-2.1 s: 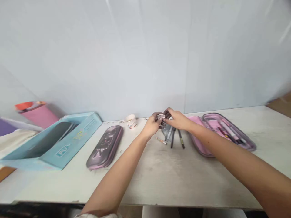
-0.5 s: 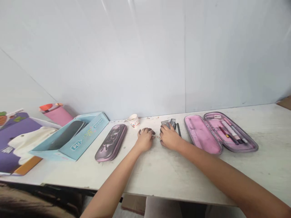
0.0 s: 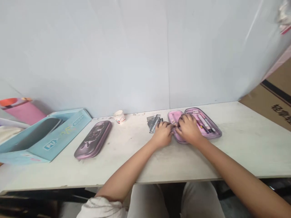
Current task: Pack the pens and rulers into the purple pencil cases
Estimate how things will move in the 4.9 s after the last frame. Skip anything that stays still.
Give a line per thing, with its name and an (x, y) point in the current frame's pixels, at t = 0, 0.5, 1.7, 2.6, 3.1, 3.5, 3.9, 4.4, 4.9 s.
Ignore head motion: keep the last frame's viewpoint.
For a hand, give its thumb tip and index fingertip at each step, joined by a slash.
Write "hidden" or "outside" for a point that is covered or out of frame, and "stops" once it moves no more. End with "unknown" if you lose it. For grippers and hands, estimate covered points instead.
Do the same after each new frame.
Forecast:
black pen with yellow label: (163, 126) (163, 126) (171, 125) (167, 126) (170, 125) (174, 121) (174, 121) (174, 124) (187, 119)
left hand: (173, 133)/(176, 127) (196, 134)/(197, 127) (164, 129)/(165, 129) (166, 130)/(166, 124) (163, 130)/(165, 121) (162, 127)/(162, 119) (161, 125)/(160, 124) (163, 127)/(163, 126) (160, 125)/(157, 122)
right hand: (177, 126)/(178, 123) (202, 125)/(204, 124) (176, 122)/(175, 124) (178, 129)/(177, 130) (180, 126)/(179, 125) (186, 122)/(184, 119) (187, 121)/(184, 118) (185, 122)/(182, 122) (190, 120)/(189, 120)

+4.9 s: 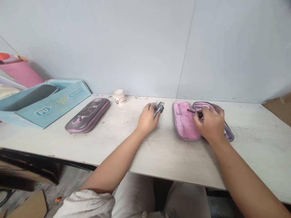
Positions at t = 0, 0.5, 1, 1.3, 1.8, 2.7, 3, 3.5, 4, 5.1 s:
black pen with yellow label: (194, 113) (186, 117) (185, 109) (185, 109) (185, 109) (183, 111) (203, 110) (208, 124) stops
dark gray pen: (161, 111) (162, 111) (192, 112) (196, 111) (188, 120) (186, 112) (207, 113) (210, 123) stops
clear gray set square: hidden hidden (152, 107) (152, 107) (152, 107) (152, 107) (152, 107) (152, 107) (151, 108) (145, 111)
left hand: (160, 113)/(158, 110) (161, 116)/(158, 120) (190, 122)/(188, 122) (189, 118)/(185, 116) (162, 112)/(158, 112) (193, 117)/(188, 118) (213, 117)/(206, 117) (163, 111)/(159, 105) (155, 117)/(149, 112) (141, 112)/(141, 106)
right hand: (197, 114)/(196, 115) (186, 118)/(188, 120) (192, 112)/(192, 118) (195, 115)/(198, 117) (191, 117)/(193, 120) (191, 122)/(191, 123) (208, 121)/(207, 120) (178, 116)/(181, 115) (155, 120)/(157, 119) (145, 101)/(145, 104)

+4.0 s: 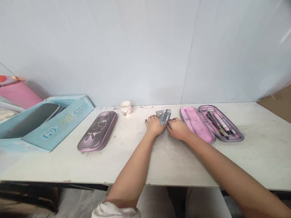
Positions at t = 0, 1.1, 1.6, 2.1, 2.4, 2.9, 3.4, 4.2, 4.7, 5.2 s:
clear gray set square: (161, 115) (154, 119) (148, 111) (183, 114) (191, 123) (192, 124) stops
clear gray protractor: hidden (166, 120) (166, 120) (166, 120) (166, 120) (165, 117) (165, 118) (197, 123) (193, 125) (193, 125)
left hand: (166, 124)/(158, 119) (152, 121)/(150, 114) (150, 116)/(148, 110) (188, 121)/(185, 112) (196, 129)/(189, 119) (168, 120)/(162, 114) (167, 121)/(163, 114) (194, 132)/(195, 124) (172, 122)/(168, 115) (171, 124)/(167, 116)
right hand: (167, 127)/(168, 126) (155, 109)/(154, 112) (149, 108)/(145, 113) (189, 117)/(186, 110) (196, 124)/(193, 120) (175, 106)/(170, 109) (165, 114)/(165, 111) (200, 124)/(194, 115) (186, 108)/(181, 108) (166, 109)/(164, 112)

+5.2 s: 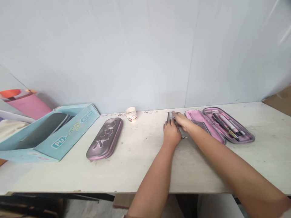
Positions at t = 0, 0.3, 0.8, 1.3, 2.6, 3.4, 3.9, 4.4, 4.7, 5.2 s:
purple pencil case with pink lining: (218, 126) (218, 126) (218, 126) (218, 126) (217, 126) (199, 132) (201, 120) (190, 117) (188, 117) (194, 126)
clear gray straight ruler: (170, 118) (171, 111) (211, 110) (204, 123) (216, 136) (216, 136) hidden hidden hidden hidden
left hand: (177, 128)/(173, 119) (178, 125)/(174, 115) (216, 142)/(213, 126) (211, 142)/(208, 133) (188, 136)/(196, 129) (216, 157)/(203, 142) (219, 130)/(209, 111) (196, 105)/(184, 110) (196, 105)/(184, 110) (214, 121)/(197, 118)
right hand: (171, 113)/(169, 116) (172, 111)/(168, 112) (209, 115)/(202, 107) (207, 126)/(199, 121) (208, 121)/(207, 115) (215, 114)/(214, 118) (230, 107)/(215, 110) (209, 125)/(201, 118) (205, 125)/(205, 128) (225, 120)/(226, 126)

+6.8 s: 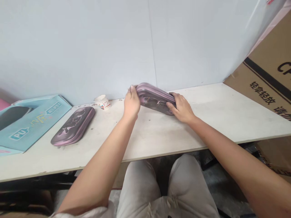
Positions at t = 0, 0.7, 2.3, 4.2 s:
purple pencil case with pink lining: (156, 99) (185, 89) (99, 127) (99, 127)
purple pencil case: (74, 125) (74, 125) (68, 134) (160, 109)
right hand: (167, 102)/(169, 94) (196, 85)/(195, 78) (72, 136)/(84, 131) (167, 107)/(165, 101)

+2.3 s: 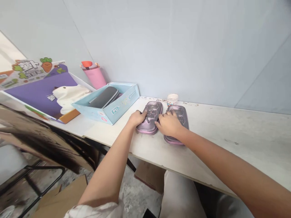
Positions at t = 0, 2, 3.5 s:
purple pencil case: (150, 117) (288, 131) (227, 116)
left hand: (147, 110)/(142, 116) (283, 118)/(252, 116) (219, 110)/(214, 102)
right hand: (155, 121)/(160, 118) outside (226, 116)/(219, 106)

